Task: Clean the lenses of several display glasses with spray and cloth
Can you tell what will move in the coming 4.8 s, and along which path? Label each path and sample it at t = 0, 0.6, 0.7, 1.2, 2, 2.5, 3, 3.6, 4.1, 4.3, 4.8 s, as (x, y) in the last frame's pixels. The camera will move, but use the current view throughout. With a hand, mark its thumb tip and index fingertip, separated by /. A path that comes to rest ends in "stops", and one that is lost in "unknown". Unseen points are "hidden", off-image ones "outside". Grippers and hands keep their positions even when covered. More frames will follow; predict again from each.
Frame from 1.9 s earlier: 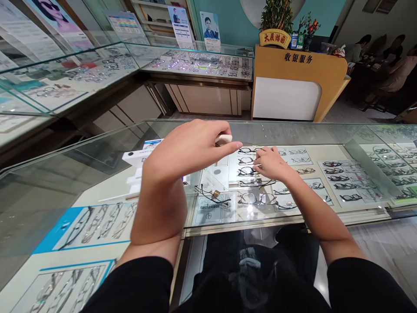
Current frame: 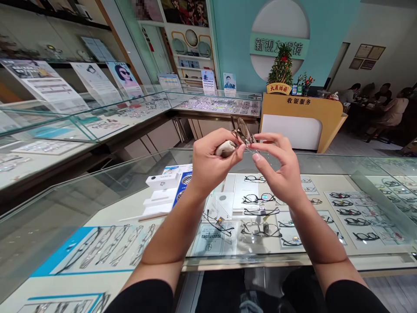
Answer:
brown round-frame glasses with tag: (243, 133) (259, 148) (260, 146) (271, 143) (265, 143) (264, 144) (268, 140) (285, 128) (286, 133) (283, 134) (282, 136)
beige cleaning cloth: (225, 149) (218, 145) (216, 145) (209, 141) (231, 176) (236, 178) (239, 173) (226, 165) (214, 158) (215, 158) (219, 157)
left hand: (251, 145)/(241, 149) (251, 151)/(253, 154) (252, 151)/(254, 154) (229, 131)/(227, 133) (257, 157)/(247, 160) (261, 160)/(249, 163) (256, 151)/(244, 156) (245, 144)/(233, 148) (222, 165)/(217, 161) (226, 169)/(218, 161) (226, 173)/(223, 170)
right hand: (253, 153)/(244, 149) (255, 137)/(257, 147) (256, 139)/(257, 146) (265, 140)/(268, 150) (265, 141)/(266, 151) (265, 140)/(266, 153) (267, 137)/(268, 146) (281, 129)/(285, 139) (286, 126)/(290, 137) (284, 127)/(287, 138) (285, 131)/(285, 140)

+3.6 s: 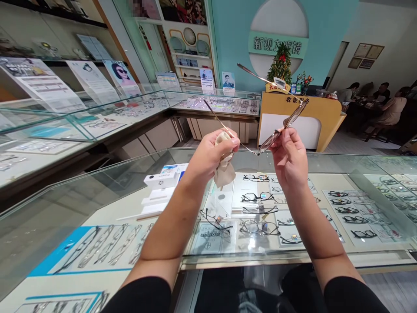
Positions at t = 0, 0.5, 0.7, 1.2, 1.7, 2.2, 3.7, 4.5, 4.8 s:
brown round-frame glasses with tag: (282, 127) (283, 131) (281, 132) (279, 134) (279, 134) (275, 135) (254, 148) (274, 135) (281, 148)
beige cleaning cloth: (224, 163) (212, 157) (213, 157) (218, 156) (221, 156) (219, 163) (220, 174) (222, 166) (221, 163)
small white spray bottle: (221, 170) (221, 170) (221, 170) (223, 168) (219, 135) (221, 137) (231, 152) (229, 142) (226, 165)
left hand: (242, 143)/(230, 147) (221, 164)/(215, 160) (224, 168)/(217, 160) (224, 172)/(222, 169) (219, 132)/(222, 137) (222, 118)/(224, 124) (239, 130)/(238, 159) (236, 140)/(232, 143) (230, 164)/(224, 165)
right hand: (279, 128)/(282, 137) (283, 124)/(288, 135) (281, 125)/(284, 136) (282, 129)/(282, 138) (282, 128)/(283, 139) (277, 129)/(279, 139) (254, 143)/(259, 151) (277, 128)/(276, 136) (283, 142)/(284, 148)

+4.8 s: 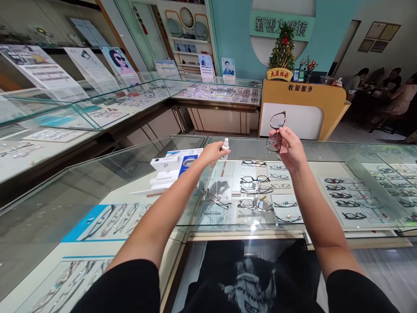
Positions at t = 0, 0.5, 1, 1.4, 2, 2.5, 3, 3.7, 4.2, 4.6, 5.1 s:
brown round-frame glasses with tag: (276, 132) (276, 139) (268, 127) (250, 129) (277, 119) (279, 117) (284, 118) (281, 124) (259, 134) (259, 131) (265, 127)
beige cleaning cloth: (220, 147) (219, 141) (217, 135) (224, 128) (266, 144) (261, 140) (254, 146) (244, 149) (238, 161) (237, 160) (250, 147)
left hand: (230, 151)/(224, 151) (229, 152)/(223, 151) (208, 127)/(209, 97) (221, 117)/(215, 85) (245, 134)/(250, 120) (268, 149)/(263, 135) (244, 127)/(250, 131) (240, 126)/(242, 131) (246, 136)/(236, 147) (252, 132)/(241, 144) (259, 131)/(255, 140)
right hand: (277, 125)/(279, 133) (278, 135)/(281, 142) (272, 122)/(275, 132) (254, 122)/(255, 133) (283, 111)/(280, 123) (286, 108)/(281, 121) (289, 109)/(289, 122) (283, 118)/(289, 129) (261, 125)/(262, 136) (263, 124)/(264, 133) (262, 118)/(266, 130)

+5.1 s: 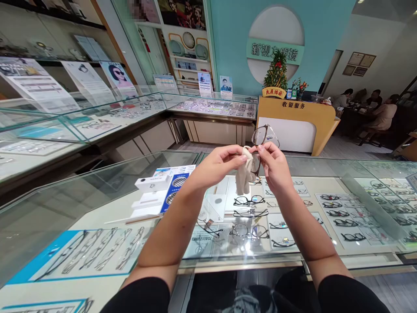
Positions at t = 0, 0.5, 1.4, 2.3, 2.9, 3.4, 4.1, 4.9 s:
brown round-frame glasses with tag: (259, 150) (263, 145) (259, 145) (260, 144) (260, 147) (252, 159) (248, 162) (246, 163)
beige cleaning cloth: (244, 171) (251, 173) (254, 179) (254, 169) (244, 157) (237, 160) (238, 164) (237, 164)
left hand: (253, 156)/(249, 163) (261, 157)/(255, 150) (257, 147)/(259, 156) (264, 158)/(262, 152) (238, 135)/(252, 146) (243, 144)/(247, 150) (241, 138)/(241, 152) (251, 149)/(246, 148)
right hand: (256, 142)/(260, 153) (263, 141)/(264, 150) (260, 145)/(257, 152) (261, 141)/(260, 148) (265, 143)/(264, 150) (251, 156)/(253, 161) (246, 160)/(245, 166) (246, 162)/(242, 168)

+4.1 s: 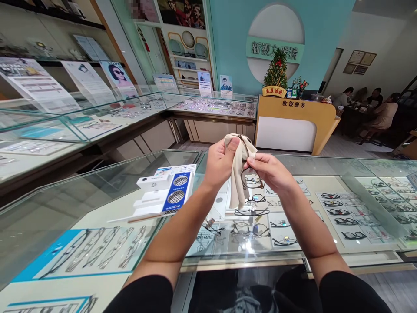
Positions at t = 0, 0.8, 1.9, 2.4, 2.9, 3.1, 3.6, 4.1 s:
brown round-frame glasses with tag: (250, 161) (247, 162) (247, 163) (243, 165) (267, 146) (271, 144) (267, 164) (264, 156)
beige cleaning cloth: (239, 163) (238, 163) (235, 163) (233, 162) (233, 149) (224, 153) stops
left hand: (242, 137)/(242, 151) (252, 148)/(247, 147) (240, 135)/(241, 150) (237, 134)/(239, 150) (223, 125)/(232, 134) (217, 124)/(228, 129) (255, 172)/(234, 129) (255, 166)/(240, 132)
right hand: (248, 158)/(246, 165) (247, 161)/(243, 167) (243, 164)/(242, 164) (236, 166)/(236, 168) (271, 142)/(269, 151) (274, 140)/(271, 149) (270, 160)/(272, 168) (285, 144)/(273, 151)

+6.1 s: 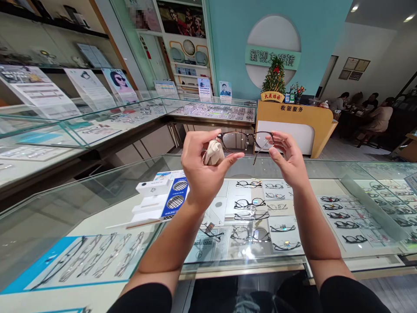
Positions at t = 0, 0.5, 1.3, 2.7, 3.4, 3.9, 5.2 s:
left hand: (244, 154)/(220, 132) (239, 147)/(225, 128) (242, 147)/(220, 135) (236, 143)/(222, 128) (244, 147)/(221, 134) (245, 149)/(222, 134) (238, 145)/(219, 130)
right hand: (268, 148)/(268, 133) (271, 146)/(278, 131) (271, 146)/(274, 132) (267, 151)/(272, 126) (266, 147)/(268, 129) stops

